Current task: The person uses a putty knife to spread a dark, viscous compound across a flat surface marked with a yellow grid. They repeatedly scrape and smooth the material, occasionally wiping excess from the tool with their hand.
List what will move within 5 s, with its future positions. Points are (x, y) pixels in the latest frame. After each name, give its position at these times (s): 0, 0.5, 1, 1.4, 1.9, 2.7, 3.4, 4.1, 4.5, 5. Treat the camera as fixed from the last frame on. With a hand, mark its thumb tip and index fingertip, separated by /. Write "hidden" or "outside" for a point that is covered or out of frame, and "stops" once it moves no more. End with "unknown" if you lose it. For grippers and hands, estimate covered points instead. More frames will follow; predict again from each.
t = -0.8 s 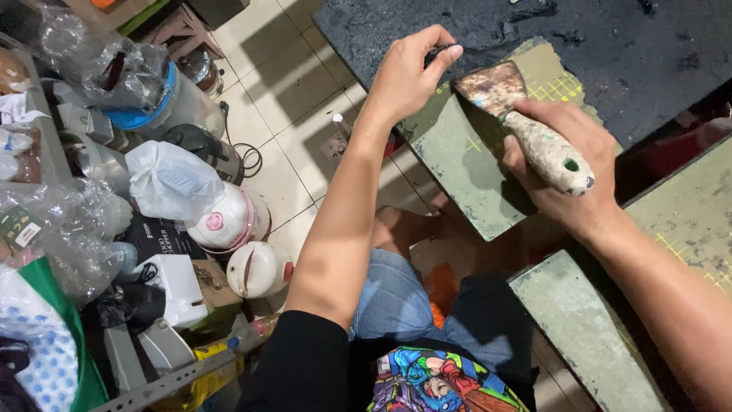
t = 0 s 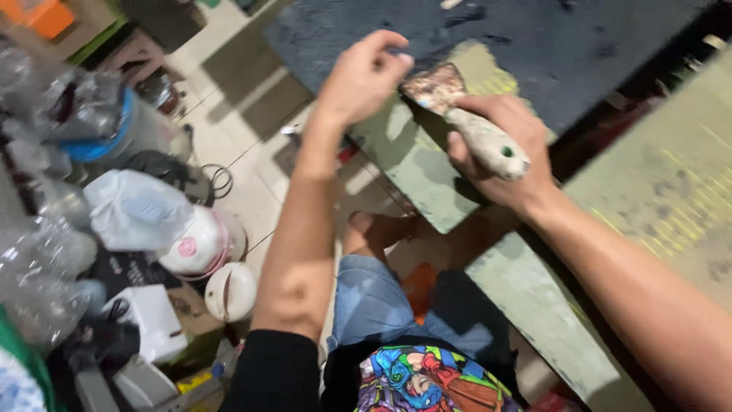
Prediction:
rusty putty knife with whitish handle: (463, 120) (479, 106) (454, 142) (443, 137) (460, 121) (553, 71) (581, 61) (524, 85) stops
left hand: (407, 59)/(406, 49) (396, 85)/(359, 69) (386, 87)/(369, 87) (386, 83)/(362, 94) (384, 81)/(360, 91) (447, 31)/(430, 1) (450, 34)/(436, 33) (453, 31)/(443, 47) stops
right hand: (451, 133)/(456, 109) (455, 123)/(467, 92) (444, 162)/(443, 130) (441, 161)/(438, 122) (451, 136)/(456, 108) (534, 66)/(542, 58) (547, 78)/(553, 51) (516, 105)/(515, 72) (513, 104)/(516, 75) (519, 99)/(521, 72)

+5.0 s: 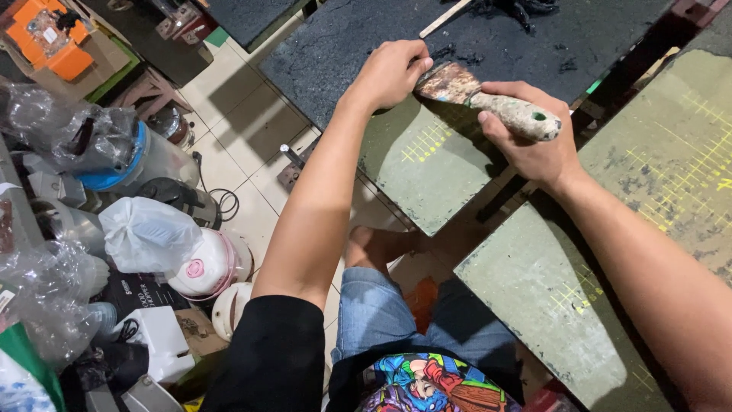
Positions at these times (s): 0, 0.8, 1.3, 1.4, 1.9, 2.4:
rusty putty knife with whitish handle: (486, 102) (498, 92) (489, 99) (473, 109) (459, 120) (459, 120)
left hand: (428, 60)/(420, 73) (427, 57)/(420, 72) (425, 55)/(417, 68) (426, 51)/(420, 66) (416, 57)/(418, 60) (422, 112)/(415, 123)
right hand: (481, 115)/(482, 91) (490, 103)/(495, 82) (481, 112)/(486, 83) (465, 127)/(468, 98) (460, 170)/(448, 110) (487, 139)/(475, 116)

